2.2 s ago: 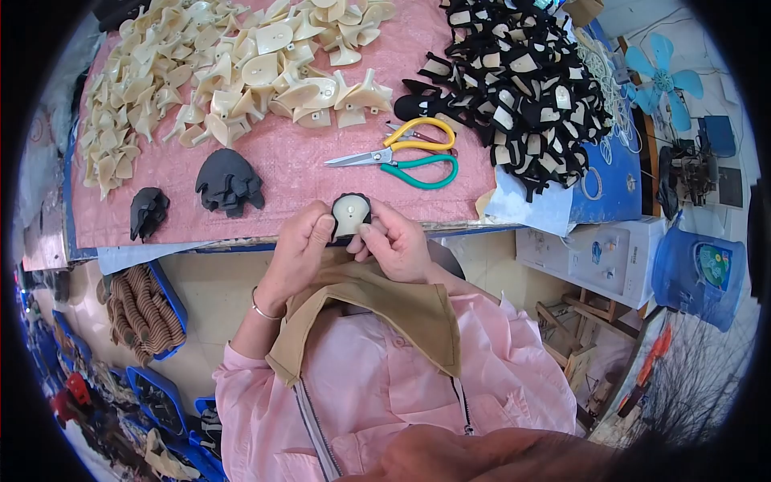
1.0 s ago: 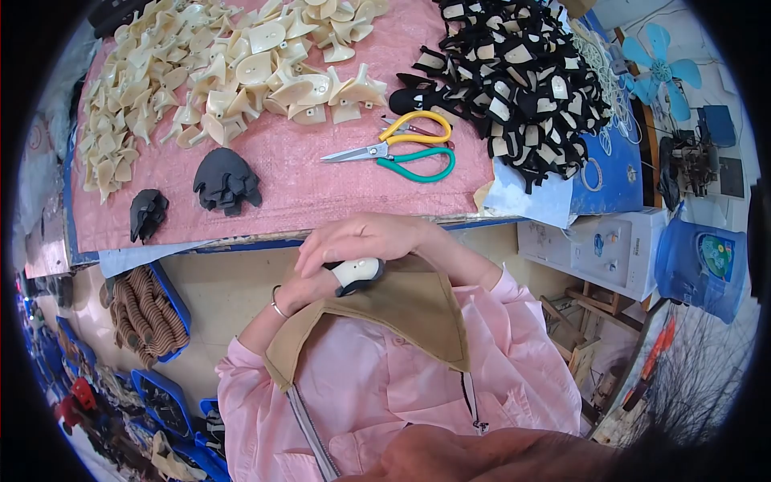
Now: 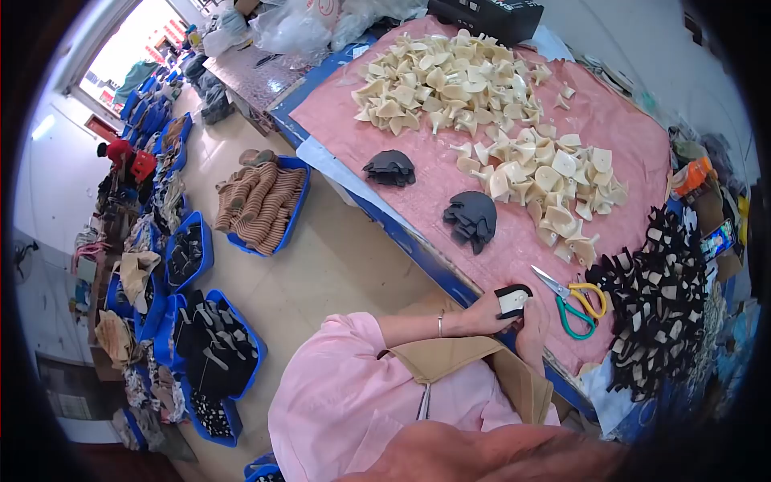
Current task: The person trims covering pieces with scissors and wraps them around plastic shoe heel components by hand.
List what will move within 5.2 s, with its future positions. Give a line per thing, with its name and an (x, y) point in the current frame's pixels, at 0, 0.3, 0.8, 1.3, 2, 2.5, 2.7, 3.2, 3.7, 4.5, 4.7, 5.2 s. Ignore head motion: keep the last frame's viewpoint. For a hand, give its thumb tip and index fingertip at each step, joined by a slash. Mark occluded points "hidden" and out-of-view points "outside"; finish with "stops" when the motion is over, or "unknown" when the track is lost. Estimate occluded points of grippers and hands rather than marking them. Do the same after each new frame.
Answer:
cream heel wrapped in black fabric: (513, 301) (512, 303) (526, 306) (538, 312) (526, 313) (526, 304) (526, 308) (528, 311) hidden hidden hidden hidden
left hand: (520, 318)/(524, 310) (515, 313)/(523, 302) (525, 329)/(521, 326) (530, 335)/(528, 326) (517, 311)/(522, 304) (519, 301)/(528, 295) (518, 299)/(527, 295) (523, 302)/(526, 300) (475, 201)/(474, 188) (472, 208)/(470, 200) (472, 210)/(470, 202) (477, 224)/(475, 217)
right hand: (530, 301)/(513, 289) (523, 301)/(515, 286) (517, 327)/(526, 316) (544, 315)/(550, 308) (519, 316)/(527, 312) (536, 309)/(533, 302) (538, 311)/(534, 306) (539, 311)/(538, 308) (628, 319)/(636, 309) (593, 254)/(600, 241) (588, 257)/(594, 253) (587, 259)/(589, 243)

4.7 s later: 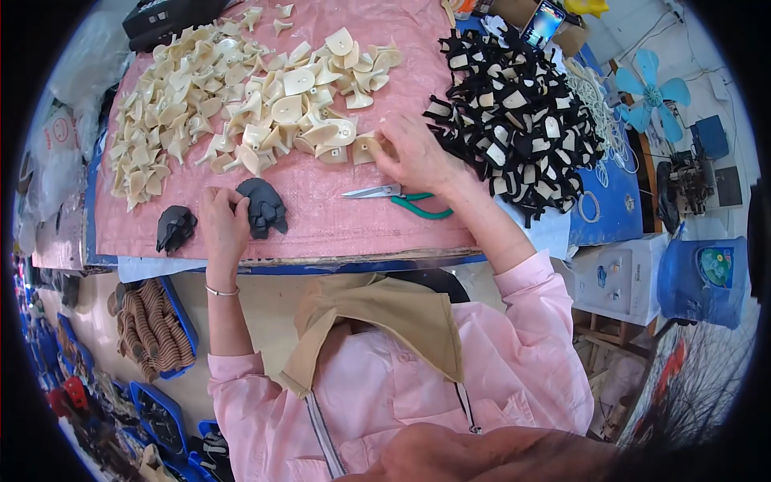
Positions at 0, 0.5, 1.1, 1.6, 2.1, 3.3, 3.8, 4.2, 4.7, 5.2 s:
cream plastic shoe heel: (379, 141) (378, 146) (381, 173) (354, 236) (329, 227) (379, 213) (391, 222) (369, 227) (365, 231) (362, 232)
black fabric covering piece: (259, 201) (253, 204) (313, 193) (305, 167) (298, 176) (348, 225) (341, 226) (337, 226) stops
cream plastic shoe heel: hidden hidden (361, 167) hidden hidden (365, 198) stops
left hand: (244, 204)/(237, 200) (250, 218)/(242, 215) (307, 208)/(310, 194) (297, 181)/(313, 192) (284, 191)/(302, 192) (346, 239)/(355, 218) (321, 226)/(341, 209) stops
right hand: (380, 145)/(383, 136) (381, 147)/(371, 131) (396, 166)/(385, 152) (369, 218)/(354, 205) (367, 203)/(366, 195) (406, 222)/(370, 192) (389, 234)/(389, 201) (368, 235)/(368, 222) (365, 238)/(364, 225) (364, 238)/(363, 227)

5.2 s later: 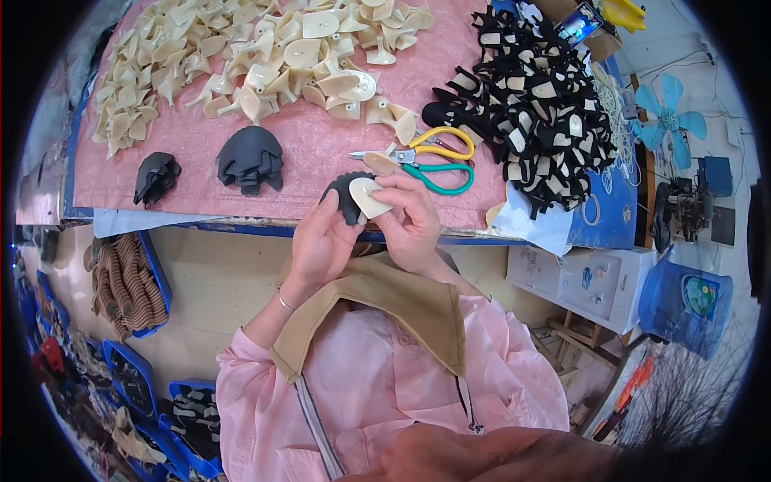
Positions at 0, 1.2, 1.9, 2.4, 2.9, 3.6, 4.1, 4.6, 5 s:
cream plastic shoe heel: (369, 199) (363, 205) (378, 239) (375, 244) (374, 235) (354, 234) (348, 230) (359, 258) (354, 243)
black fabric covering piece: (345, 195) (342, 196) (372, 225) (370, 256) (370, 222) (346, 225) (349, 218) (364, 248) (357, 237)
left hand: (326, 193)/(352, 176) (357, 216)/(364, 207) (365, 246)/(361, 237) (347, 227)/(362, 248) (362, 235)/(364, 223) (364, 251)/(363, 216) (357, 239)/(353, 210) (366, 267)/(368, 234) (366, 259)/(363, 228)
right hand: (374, 207)/(377, 194) (368, 233)/(374, 204) (374, 229)/(367, 224) (376, 229)/(365, 221) (376, 228)/(372, 212) (378, 239)/(375, 230) (372, 238)/(368, 235) (375, 252)/(350, 223) (397, 260)/(397, 218)

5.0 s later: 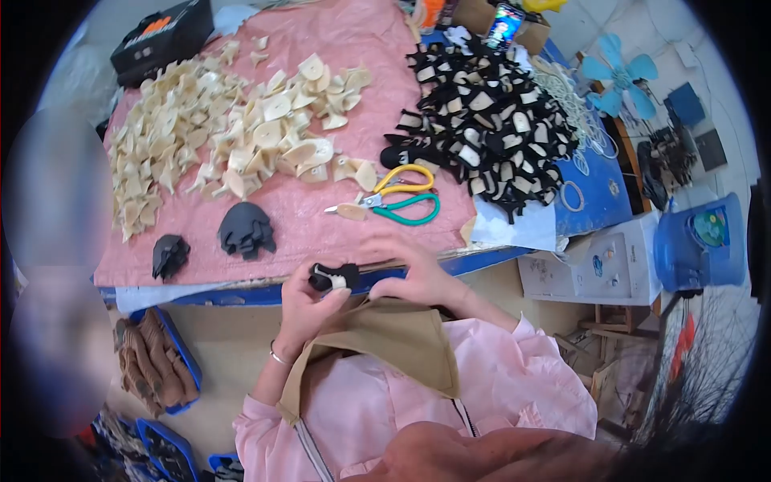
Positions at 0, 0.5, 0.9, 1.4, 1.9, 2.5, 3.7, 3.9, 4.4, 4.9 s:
cream plastic shoe heel: (335, 278) (386, 259) (366, 241) (370, 255) (363, 265) (342, 259) (352, 285) stops
black fabric covering piece: (336, 274) (375, 268) (367, 253) (381, 266) (361, 263) (344, 260) (356, 282) stops
left hand: (348, 291)/(339, 265) (364, 272)/(377, 254) (359, 252)/(358, 240) (373, 263)/(363, 236) (370, 261)/(372, 242) (339, 248)/(339, 222) (346, 286)/(352, 268) (341, 276)/(346, 263) (346, 284)/(350, 267) (331, 271)/(341, 267)
right hand: (372, 284)/(361, 248) (397, 255)/(373, 254) (390, 254)/(391, 236) (372, 269)/(373, 245) (375, 269)/(379, 262) (370, 264)/(367, 248) (367, 284)/(353, 274) (357, 290)/(356, 273) (352, 292)/(352, 273) (363, 286)/(350, 273)

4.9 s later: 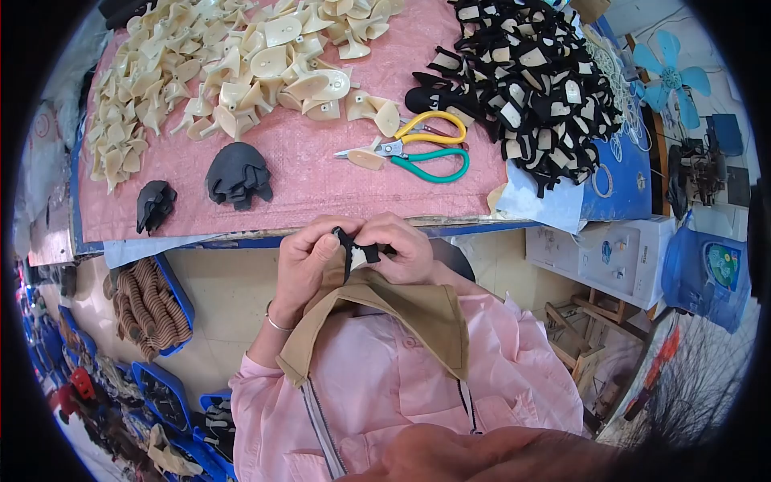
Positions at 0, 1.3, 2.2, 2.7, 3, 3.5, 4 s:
cream plastic shoe heel: (357, 253) (356, 261) (357, 258) (361, 263) (349, 223) (359, 225) (361, 216)
black fabric covering piece: (360, 249) (361, 261) (350, 254) (364, 280) (362, 238) (348, 226) (350, 214)
left hand: (337, 237)/(349, 232) (350, 256)/(354, 240) (339, 254)/(343, 236) (344, 261)/(354, 243) (346, 235)/(351, 216) (348, 233)/(348, 213) (352, 236)/(344, 228)
right hand: (372, 253)/(360, 240) (369, 258)/(358, 254) (369, 253)/(360, 244) (370, 258)/(350, 242) (390, 209)/(375, 221) (372, 232)/(358, 216) (375, 227)/(369, 198)

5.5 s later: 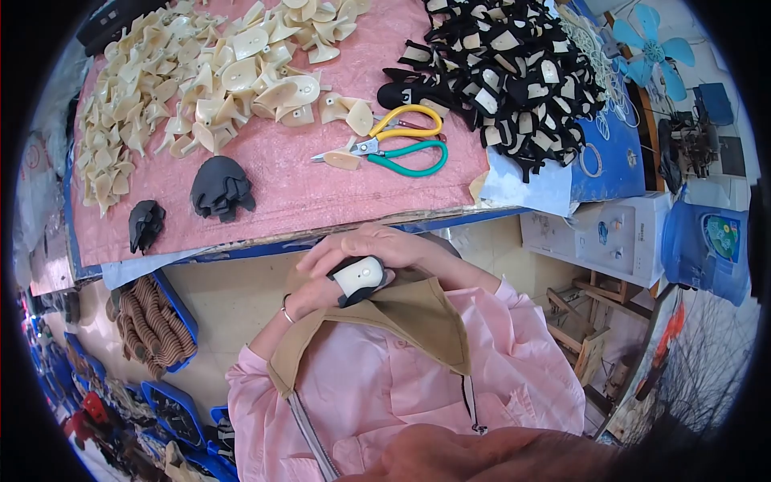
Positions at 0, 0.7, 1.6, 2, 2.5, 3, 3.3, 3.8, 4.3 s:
cream plastic shoe heel: (358, 277) (341, 256) (345, 239) (358, 230) (357, 236) (452, 110) hidden hidden hidden
black fabric covering piece: (358, 293) (346, 272) (362, 238) (358, 240) (359, 248) (445, 118) hidden hidden hidden
cream plastic shoe heel: (341, 160) (341, 160) (341, 160) (341, 160) (341, 160) (341, 160) (341, 160) (337, 169) (339, 181)
black fabric covering piece: hidden hidden hidden hidden hidden (223, 182) (225, 183) (218, 186) (281, 240)
left hand: (381, 277)/(376, 272) (368, 254)/(366, 259) (366, 243)/(360, 232) (370, 260)/(368, 250) (344, 230)/(347, 222) (204, 188)/(194, 172) (206, 184)/(198, 177) (196, 198)/(189, 199) (260, 240)/(250, 238)
right hand: (344, 244)/(316, 265) (344, 221)/(321, 247) (351, 256)/(339, 218) (371, 232)/(373, 224) (363, 233)/(363, 223) (464, 113)/(472, 100) (464, 106)/(462, 93) (338, 162)/(335, 149) (357, 169)/(341, 149)

